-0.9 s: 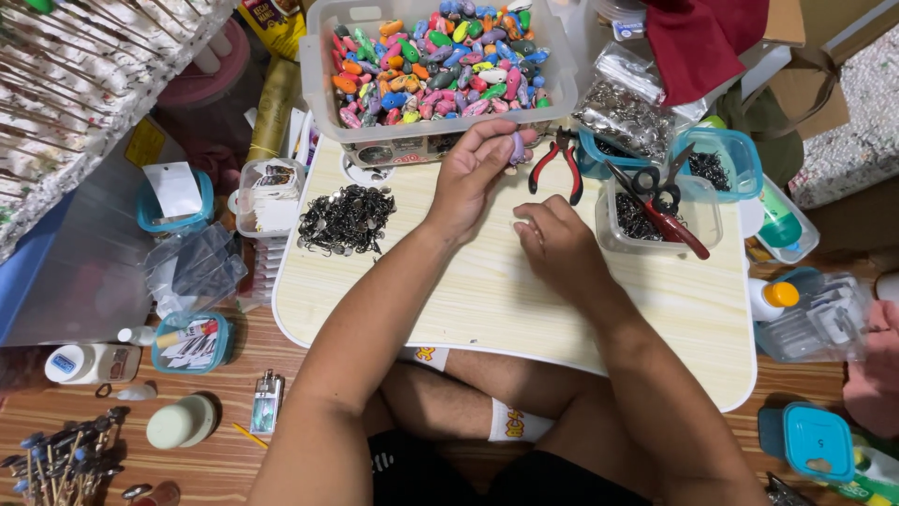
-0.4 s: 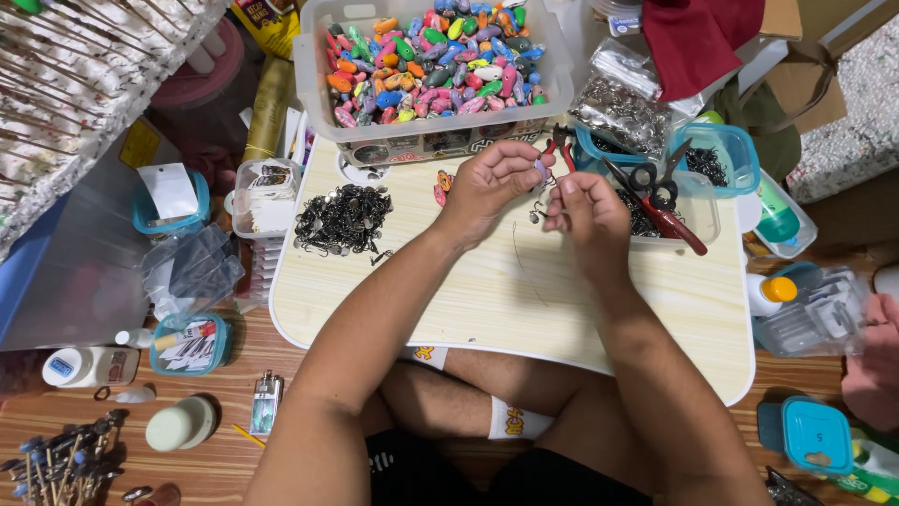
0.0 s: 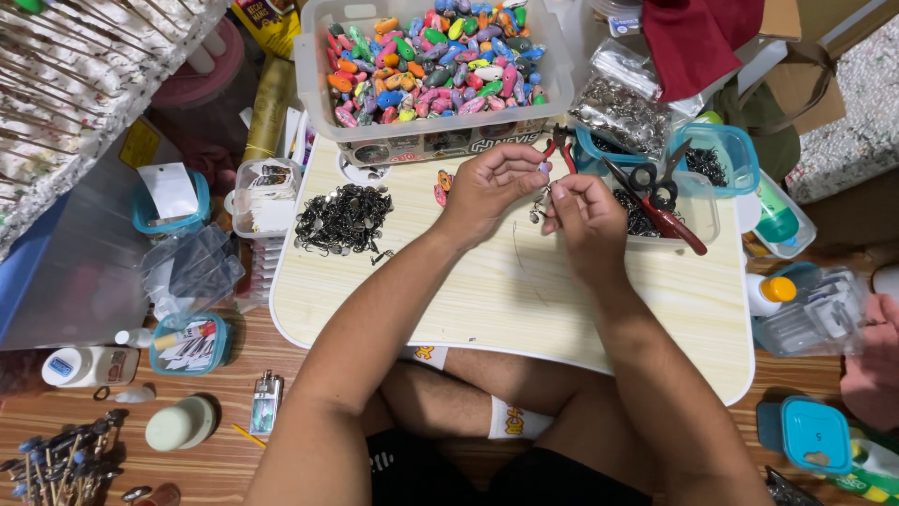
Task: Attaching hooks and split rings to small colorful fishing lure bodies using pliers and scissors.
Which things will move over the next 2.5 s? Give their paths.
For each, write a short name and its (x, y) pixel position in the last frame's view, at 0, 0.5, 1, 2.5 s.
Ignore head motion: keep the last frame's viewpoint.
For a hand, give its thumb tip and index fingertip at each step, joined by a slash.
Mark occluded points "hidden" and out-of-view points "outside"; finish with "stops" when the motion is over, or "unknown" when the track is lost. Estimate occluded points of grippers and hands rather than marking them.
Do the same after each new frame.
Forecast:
small purple lure body: (544, 169) (545, 192) (538, 193) (550, 184)
left hand: (544, 178)/(540, 154) (543, 184)/(556, 177) (540, 185)/(539, 184) (552, 202)/(556, 177)

